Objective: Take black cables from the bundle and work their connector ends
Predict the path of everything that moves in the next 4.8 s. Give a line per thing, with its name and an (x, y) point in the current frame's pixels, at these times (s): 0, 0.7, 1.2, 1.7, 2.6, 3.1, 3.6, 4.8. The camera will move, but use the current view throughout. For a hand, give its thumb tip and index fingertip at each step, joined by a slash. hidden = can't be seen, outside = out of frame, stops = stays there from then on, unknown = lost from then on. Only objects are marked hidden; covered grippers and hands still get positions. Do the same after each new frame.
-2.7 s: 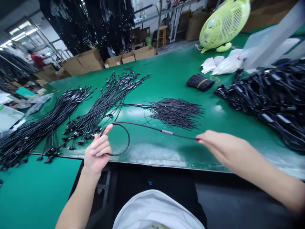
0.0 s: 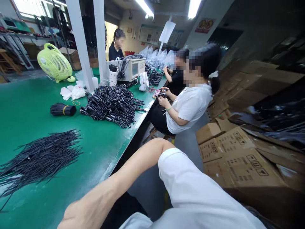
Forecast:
right hand: outside outside (69, 208)/(78, 203) (62, 228)/(57, 226) outside outside outside (61, 152)/(63, 154)

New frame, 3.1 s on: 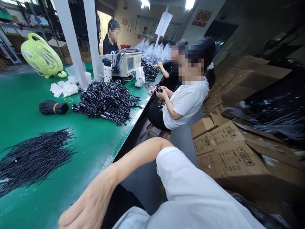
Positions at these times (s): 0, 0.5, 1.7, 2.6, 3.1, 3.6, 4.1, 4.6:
black cable with connectors: hidden hidden outside (43, 220) outside outside outside outside
right hand: outside outside (52, 153)/(55, 154) outside outside outside outside outside

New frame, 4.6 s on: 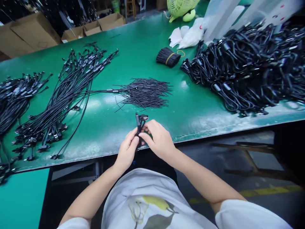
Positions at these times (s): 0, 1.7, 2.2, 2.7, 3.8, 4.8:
right hand: (139, 133)/(142, 134) (214, 101)/(206, 97) (158, 118)/(149, 116) (158, 118)/(150, 114) (154, 124)/(144, 120) (74, 47)/(77, 46)

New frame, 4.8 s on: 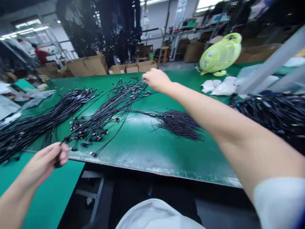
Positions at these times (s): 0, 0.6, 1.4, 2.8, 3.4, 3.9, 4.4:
black cable with connectors: (105, 111) (132, 106) (139, 163) (158, 155) (167, 166) (173, 173) (170, 172)
left hand: (67, 144)/(71, 149) (85, 151)/(88, 151) (132, 152)/(136, 149) (157, 158)/(157, 170) (172, 178)/(170, 181) (169, 170)/(175, 191) (172, 165)/(171, 179)
right hand: (145, 81)/(145, 81) (159, 70)/(152, 76) (166, 163)/(161, 162) (164, 148)/(162, 153) (173, 152)/(163, 156) (182, 140)/(162, 151) (178, 169)/(168, 162)

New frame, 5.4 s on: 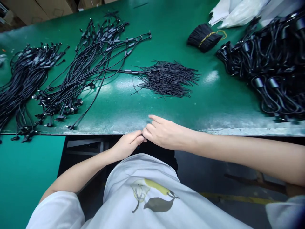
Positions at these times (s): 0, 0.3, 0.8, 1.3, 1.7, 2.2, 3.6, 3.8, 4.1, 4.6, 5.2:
black cable with connectors: (144, 137) (142, 148) (149, 135) (152, 129) (149, 121) (142, 112) (131, 123) (123, 115) (133, 109) (139, 117) (151, 112)
black twist tie: hidden hidden hidden hidden hidden (197, 61) hidden (123, 119) (135, 112) (140, 116) (150, 114)
left hand: (147, 136)/(145, 143) (149, 138)/(150, 150) (152, 131)/(151, 142) (153, 124)/(145, 134) (146, 120)/(145, 129) (143, 112)/(147, 114) (132, 131)/(140, 119) (112, 108)/(131, 108) (125, 121)/(140, 129) (132, 125)/(132, 113) (153, 116)/(155, 111)
right hand: (148, 132)/(150, 139) (149, 139)/(155, 138) (152, 133)/(156, 133) (155, 126)/(157, 127) (176, 84)/(170, 88) (196, 65)/(191, 68) (137, 125)/(136, 128) (123, 119)/(127, 124) (133, 115)/(139, 122) (143, 114)/(145, 121) (161, 112)/(160, 110)

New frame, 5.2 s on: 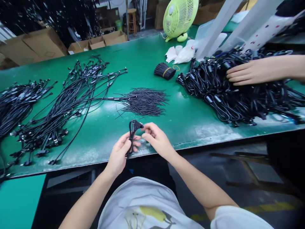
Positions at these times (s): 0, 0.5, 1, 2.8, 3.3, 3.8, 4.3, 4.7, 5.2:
black cable with connectors: (132, 135) (145, 136) (152, 137) hidden hidden hidden hidden hidden hidden
black cable with connectors: hidden hidden hidden (71, 98) (51, 113) (62, 116) (92, 132) (82, 137) (79, 174)
left hand: (134, 139)/(136, 133) (144, 141)/(146, 137) (154, 143)/(151, 147) (46, 115)/(50, 115) outside (32, 155)/(38, 159) (68, 161)/(83, 159) (49, 160)/(65, 152) (58, 163)/(79, 160)
right hand: (140, 134)/(140, 132) (141, 126)/(142, 126) (145, 132)/(149, 119) unknown

